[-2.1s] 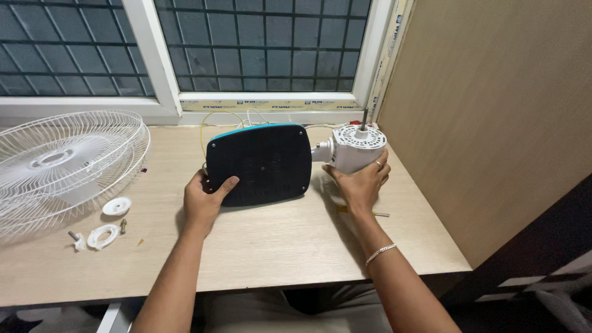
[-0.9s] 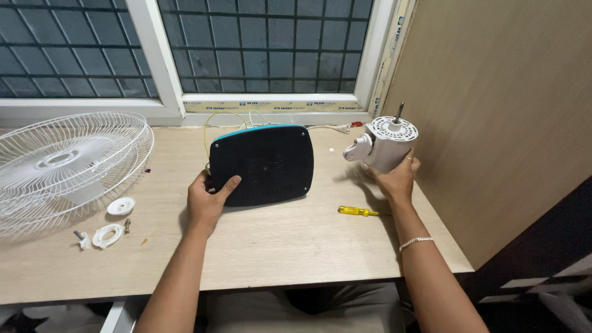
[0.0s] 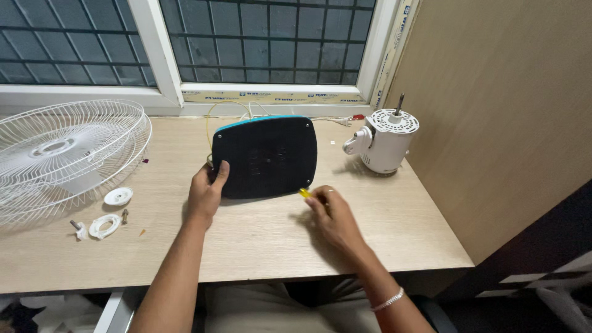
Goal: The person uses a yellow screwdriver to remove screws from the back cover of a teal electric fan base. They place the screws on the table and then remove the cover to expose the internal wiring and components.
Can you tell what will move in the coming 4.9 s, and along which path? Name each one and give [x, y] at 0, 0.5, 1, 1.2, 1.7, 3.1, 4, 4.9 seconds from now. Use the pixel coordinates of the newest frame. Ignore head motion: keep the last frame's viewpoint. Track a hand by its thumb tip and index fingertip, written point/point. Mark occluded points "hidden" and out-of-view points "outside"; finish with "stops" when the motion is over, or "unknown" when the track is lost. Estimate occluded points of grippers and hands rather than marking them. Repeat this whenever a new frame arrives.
teal fan base with black cover: [265, 157] [271, 157] [265, 144] [269, 143] [262, 140] [247, 133] [257, 136] [259, 138]
yellow screwdriver: [306, 195] [310, 172] [309, 184] [305, 188] [305, 184] [280, 188] [283, 189] [288, 192]
left hand: [228, 160]/[230, 165] [248, 178]/[240, 165] [224, 164]/[216, 151] [249, 176]/[246, 175] [258, 169]/[234, 152] [253, 171]/[244, 158] [263, 172]/[252, 160] [266, 171]/[251, 163]
right hand: [311, 202]/[308, 203] [307, 169]/[309, 163] [317, 175]/[317, 162] [314, 177]/[310, 166] [313, 169]/[315, 179] [281, 186]/[283, 187] [284, 189]/[285, 186] [281, 192]/[282, 188]

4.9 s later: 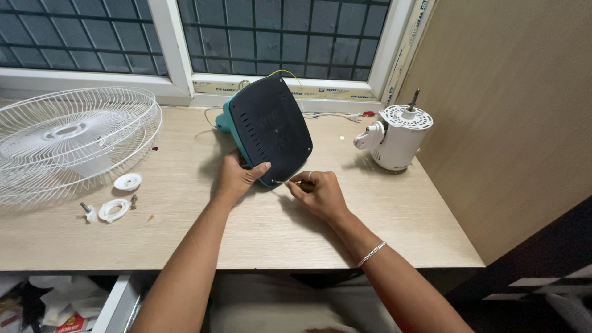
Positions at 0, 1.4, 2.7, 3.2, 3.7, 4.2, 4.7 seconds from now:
right hand: [288, 186]/[289, 182] [283, 185]/[302, 195] [286, 187]/[288, 176] [286, 188]/[290, 172] [285, 184]/[290, 173] [289, 183]/[288, 170] [290, 182]/[291, 163]

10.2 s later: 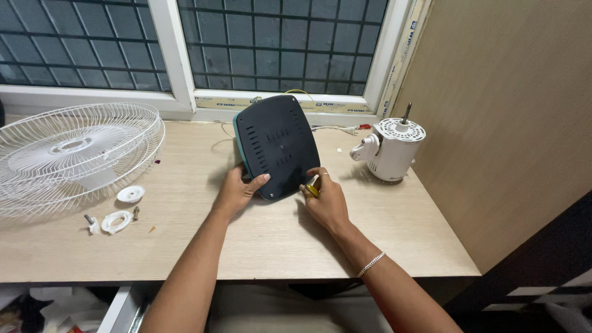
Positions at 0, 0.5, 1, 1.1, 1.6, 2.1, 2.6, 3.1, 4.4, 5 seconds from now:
yellow screwdriver: [312, 190] [308, 193] [314, 174] [316, 175] [293, 179] [290, 181] [289, 183] [285, 185] stops
left hand: [272, 175]/[262, 167] [259, 171]/[255, 155] [269, 194]/[271, 183] [270, 193]/[270, 184] [272, 189]/[272, 180] [270, 190]/[270, 184] [270, 191]/[268, 186] [271, 193]/[268, 188] stops
right hand: [302, 188]/[310, 175] [298, 192]/[313, 167] [306, 172]/[310, 167] [307, 173]/[311, 169] [294, 184]/[296, 174] [291, 188]/[291, 179] [289, 190]/[290, 178] [285, 191]/[285, 177] stops

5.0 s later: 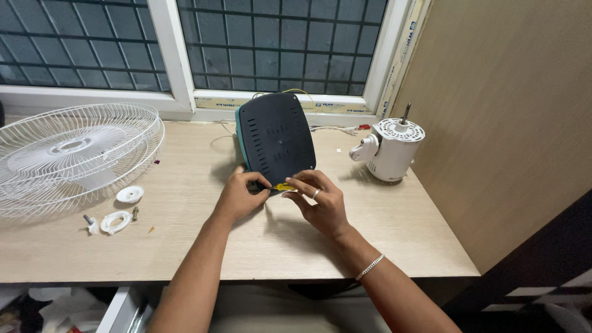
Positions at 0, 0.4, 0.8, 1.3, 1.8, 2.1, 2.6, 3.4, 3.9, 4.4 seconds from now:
yellow screwdriver: [285, 187] [283, 187] [285, 187] [306, 194] [298, 195] [299, 199] [304, 212] [300, 208] [300, 208] [309, 207]
small silver screw: [270, 189] [270, 190] [270, 191] [268, 188] hidden hidden hidden [288, 189] [288, 190] hidden
left hand: [268, 195]/[269, 188] [270, 195]/[269, 187] [272, 196]/[268, 191] [270, 194]/[271, 184] [277, 193]/[267, 188] [270, 175]/[258, 172] [282, 183]/[277, 192] [289, 193]/[288, 191] [288, 192]/[287, 189] [284, 195]/[283, 195]
right hand: [285, 195]/[286, 180] [288, 192]/[286, 180] [289, 191]/[288, 181] [302, 179]/[305, 167] [284, 195]/[288, 187] [286, 203]/[291, 196] [285, 199]/[285, 192] [290, 190]/[294, 188] [290, 192]/[288, 185] [291, 201]/[304, 201]

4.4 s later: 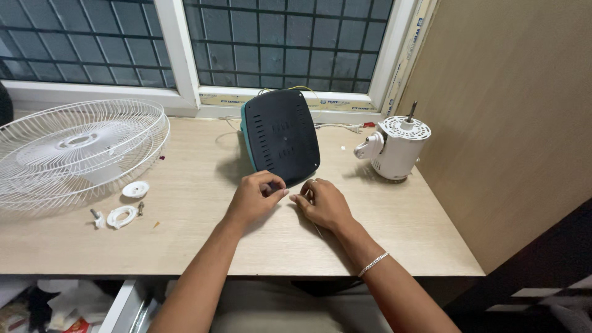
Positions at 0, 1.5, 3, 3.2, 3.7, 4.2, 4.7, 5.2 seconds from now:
yellow screwdriver: [310, 205] hidden [252, 187] [275, 176] [321, 173] [316, 177] [320, 173] [319, 172]
white plastic ring nut: [121, 216] [117, 215] [111, 207] stops
left hand: [286, 193]/[285, 193] [130, 224]/[122, 218] [219, 192]/[219, 182] [252, 164]/[238, 160] [272, 169]/[250, 157] [280, 189]/[254, 166] [258, 159]/[247, 155] [256, 159]/[242, 151]
right hand: [293, 200]/[305, 199] [220, 219]/[224, 217] [242, 186]/[245, 181] [260, 177]/[271, 170] [315, 177]/[318, 169] [312, 180]/[316, 172] [311, 175]/[318, 162] [311, 175]/[320, 158]

